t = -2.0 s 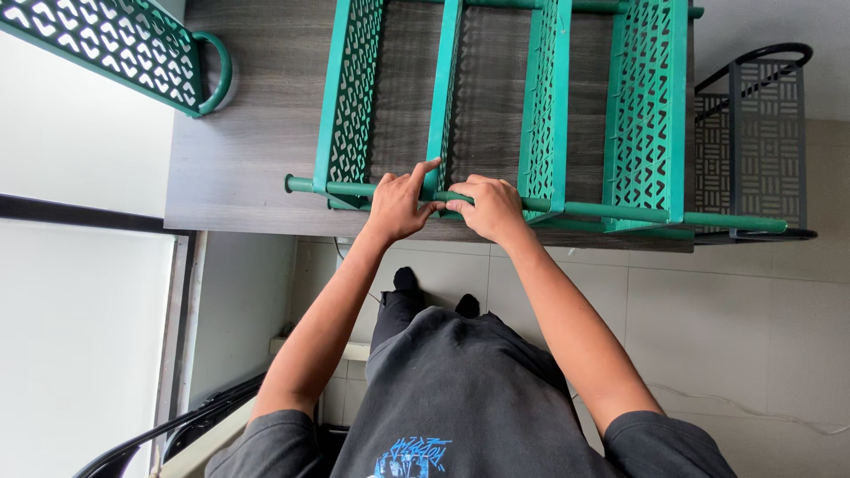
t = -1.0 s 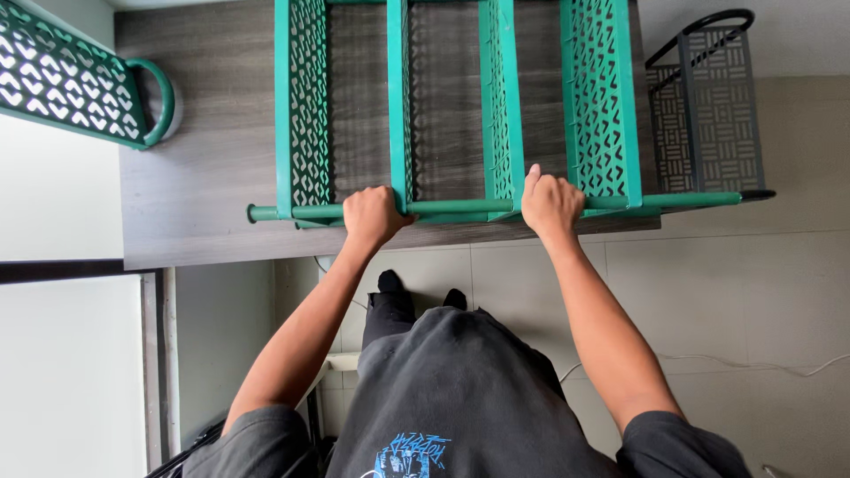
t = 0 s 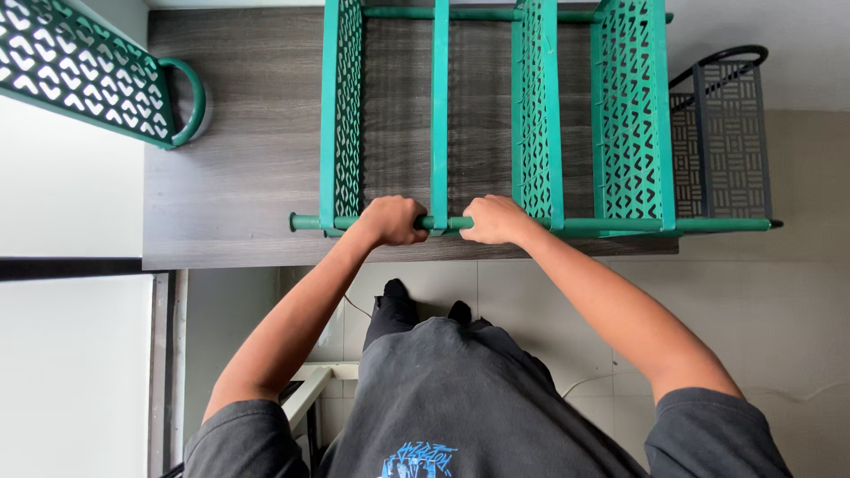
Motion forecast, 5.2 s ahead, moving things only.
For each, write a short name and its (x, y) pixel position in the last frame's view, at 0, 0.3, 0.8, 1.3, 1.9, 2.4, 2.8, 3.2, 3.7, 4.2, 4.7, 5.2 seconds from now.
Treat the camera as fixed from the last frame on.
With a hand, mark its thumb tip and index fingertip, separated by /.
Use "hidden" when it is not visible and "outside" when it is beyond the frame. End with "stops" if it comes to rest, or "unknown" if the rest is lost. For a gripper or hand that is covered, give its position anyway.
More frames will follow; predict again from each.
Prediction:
green plastic multi-tier rack: (489, 104) (496, 103) (493, 105) (485, 107) (481, 106) (475, 104) (463, 100) (456, 99) (455, 103) (450, 104) (467, 115) (478, 112)
left hand: (421, 235)/(414, 228) (433, 222)/(417, 223) (433, 223)/(421, 222) (428, 229)/(415, 212) (428, 227)/(415, 213) (449, 228)/(443, 188) (459, 237)/(432, 156) (463, 233)/(429, 160) (468, 240)/(425, 164) (428, 190)/(411, 193) (438, 202)/(421, 201) (437, 203)/(419, 201)
right hand: (466, 234)/(477, 233) (474, 224)/(475, 221) (475, 223)/(474, 216) (453, 221)/(456, 218) (452, 215)/(453, 211) (543, 219)/(547, 191) (543, 220)/(543, 212) (538, 232)/(543, 229) (538, 228)/(547, 227) (558, 241)/(561, 232) (546, 222)/(535, 217) (554, 228)/(543, 213)

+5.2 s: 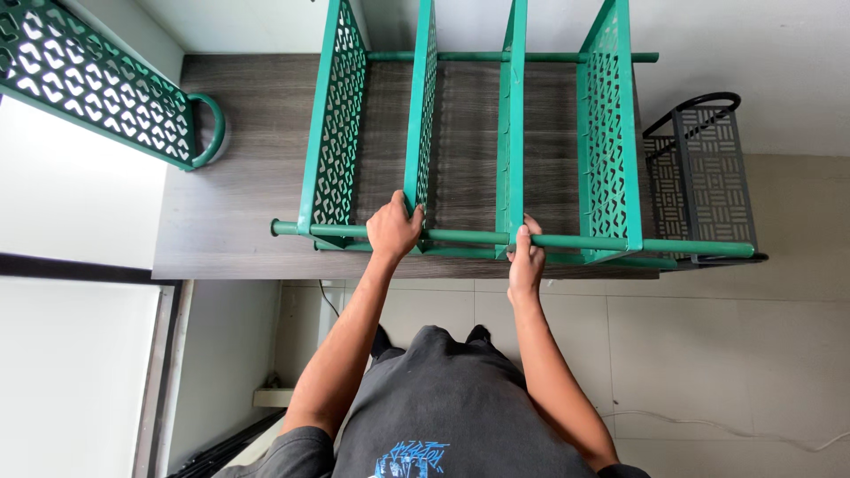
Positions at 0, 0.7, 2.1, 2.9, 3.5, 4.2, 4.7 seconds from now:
green plastic multi-tier rack: (465, 130) (393, 122) (347, 128) stops
green perforated shelf with curved handles: (93, 82) (93, 82) (93, 82) (81, 42) (142, 30) (347, 52) (502, 93)
left hand: (418, 205)/(402, 203) (349, 194)/(333, 195) (105, 153)/(75, 148) (65, 94)/(66, 101) (20, 89)/outside (173, 76)/(186, 52) (392, 164)/(399, 137)
right hand: (524, 226)/(516, 215) (454, 215)/(445, 207) (201, 151)/(202, 145) (105, 152)/(112, 109) (127, 106)/(132, 80) (341, 101)/(350, 77) (543, 206)/(520, 182)

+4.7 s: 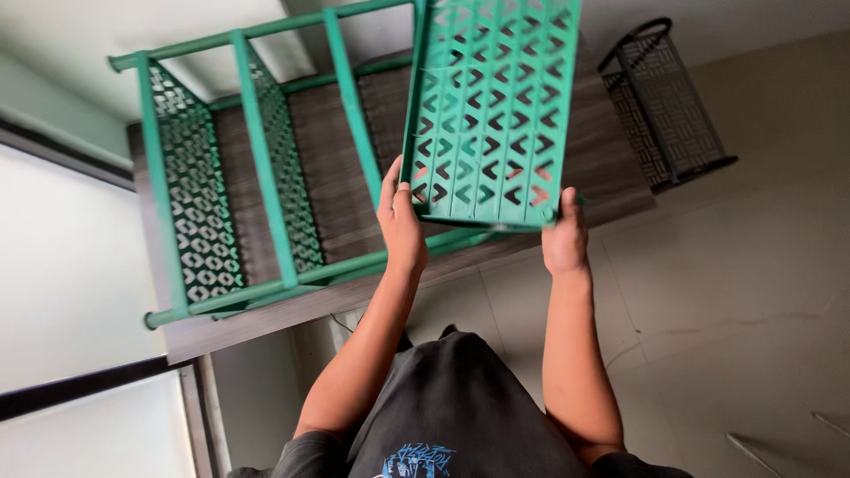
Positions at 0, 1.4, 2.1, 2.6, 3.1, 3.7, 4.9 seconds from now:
green plastic multi-tier rack: (319, 166) (319, 166) (258, 236) (266, 194) (265, 180) (275, 185) (293, 188)
green perforated shelf with curved handles: (494, 86) (541, 102) (500, 132) (504, 121) (484, 126) (487, 131) (498, 124)
left hand: (406, 185)/(404, 155) (529, 177)/(511, 176) (488, 255)/(471, 231) (501, 245)/(487, 231) (503, 240)/(489, 227) (530, 244)/(487, 230) (529, 244)/(506, 232)
right hand: (575, 190)/(538, 171) (594, 173)/(589, 135) (520, 221)/(520, 184) (513, 218)/(521, 182) (505, 209)/(511, 173) (531, 201)/(539, 221) (539, 209)/(542, 221)

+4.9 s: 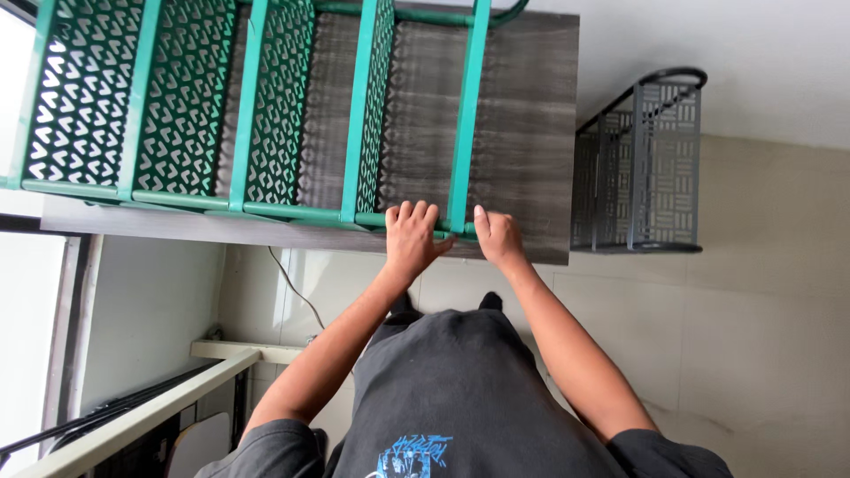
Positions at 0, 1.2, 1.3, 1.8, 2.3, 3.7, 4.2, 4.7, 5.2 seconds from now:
green plastic multi-tier rack: (226, 96) (220, 68) (209, 70) (182, 70) (188, 68) (231, 99) (231, 99) (250, 93) (237, 64)
green perforated shelf with curved handles: (470, 109) (484, 115) (482, 112) (473, 107) (469, 107) (476, 116) (476, 116) (491, 122) (503, 109)
left hand: (452, 240)/(433, 219) (470, 254)/(434, 227) (469, 251)/(430, 230) (468, 242)/(422, 230) (459, 238)/(422, 227) (345, 194)/(355, 187) (212, 159)/(202, 143) (195, 110)/(177, 113) (188, 108)/(178, 118)
right hand: (478, 209)/(480, 223) (521, 212)/(512, 218) (522, 207)/(518, 222) (516, 198)/(516, 212) (504, 205)/(507, 218) (518, 179)/(518, 156) (373, 147)/(378, 132) (392, 132)/(405, 123) (398, 135)/(411, 122)

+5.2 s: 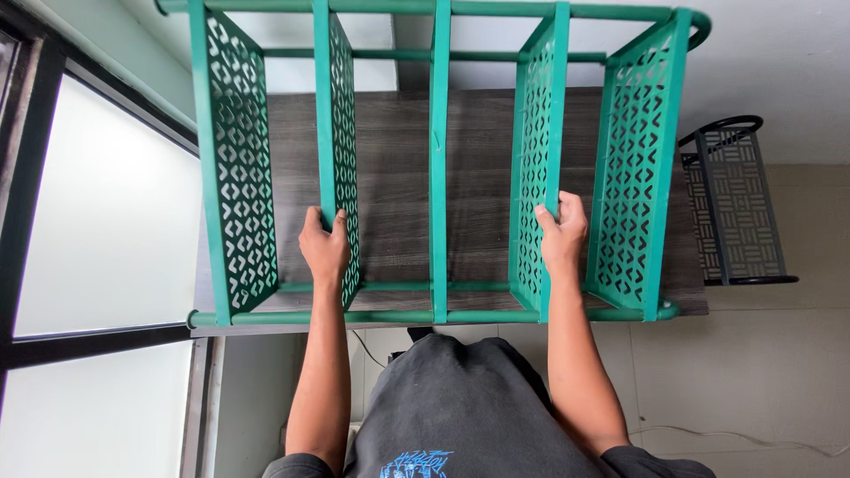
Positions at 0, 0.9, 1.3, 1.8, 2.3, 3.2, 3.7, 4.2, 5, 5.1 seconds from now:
green plastic multi-tier rack: (388, 166) (373, 177) (376, 190) (371, 200) (383, 257) (414, 265) (429, 260) (423, 240) (436, 215) (435, 217)
green perforated shelf with curved handles: (640, 173) (678, 165) (700, 187) (707, 180) (757, 224) (790, 217) (744, 193) (740, 188) (726, 172) (724, 173)
left hand: (342, 211)/(331, 222) (340, 269)/(323, 266) (348, 262)/(336, 255) (374, 290)/(336, 276) (411, 218)/(410, 202) (703, 275)/(743, 264) (721, 241)/(737, 204) (717, 256)/(677, 223) (721, 253)/(662, 236) (722, 251)/(665, 237)
right hand: (540, 210)/(552, 196) (536, 257)/(562, 245) (527, 264)/(551, 258) (528, 272)/(550, 250) (621, 241)/(625, 198) (792, 281)/(778, 269) (754, 243)/(772, 211) (740, 251)/(770, 215) (733, 254)/(750, 226) (732, 251)/(747, 225)

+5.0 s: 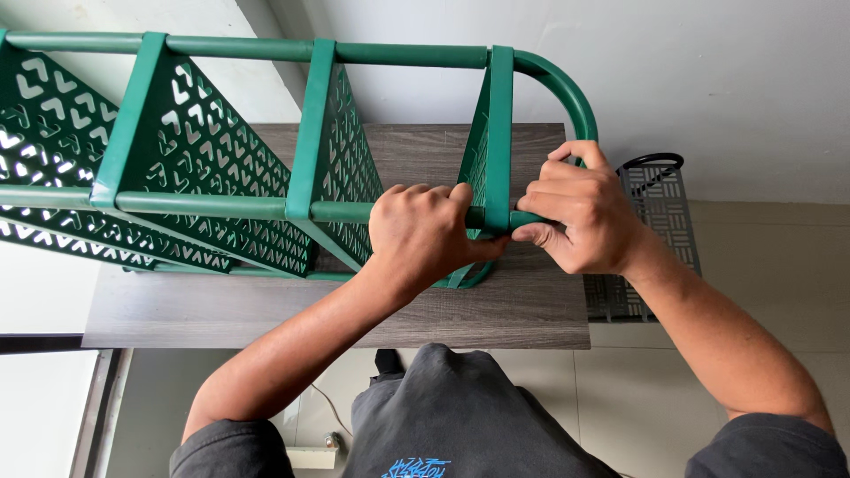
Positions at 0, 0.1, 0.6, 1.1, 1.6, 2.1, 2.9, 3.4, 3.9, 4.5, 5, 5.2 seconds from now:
green plastic multi-tier rack: (166, 179) (163, 181) (113, 190) (135, 180) (138, 216) (166, 277) (223, 251) (219, 295) (245, 264) (259, 287) (263, 296) (260, 297)
green perforated shelf with curved handles: (487, 159) (488, 161) (476, 155) (500, 178) (510, 218) (528, 273) (540, 259) (542, 257) (535, 238) (532, 239) (525, 236) (523, 234)
left hand: (509, 241)/(450, 222) (509, 238)/(452, 223) (281, 177)/(267, 160) (236, 148)/(211, 173) (233, 208)/(209, 232) (240, 291)/(223, 302) (276, 323)/(250, 325) (468, 287)/(453, 268) (480, 310)/(451, 291) (569, 348)/(511, 311) (555, 338)/(507, 327) (550, 338)/(506, 324)
right hand: (507, 239)/(528, 214) (507, 237)/(527, 213) (402, 226)/(415, 197) (387, 157)/(427, 172) (404, 219)/(422, 226) (412, 287)/(434, 272) (404, 319)/(441, 274) (451, 339)/(464, 314) (586, 280)/(593, 285) (568, 301)/(584, 319) (564, 284)/(562, 314) (561, 288)/(556, 313)

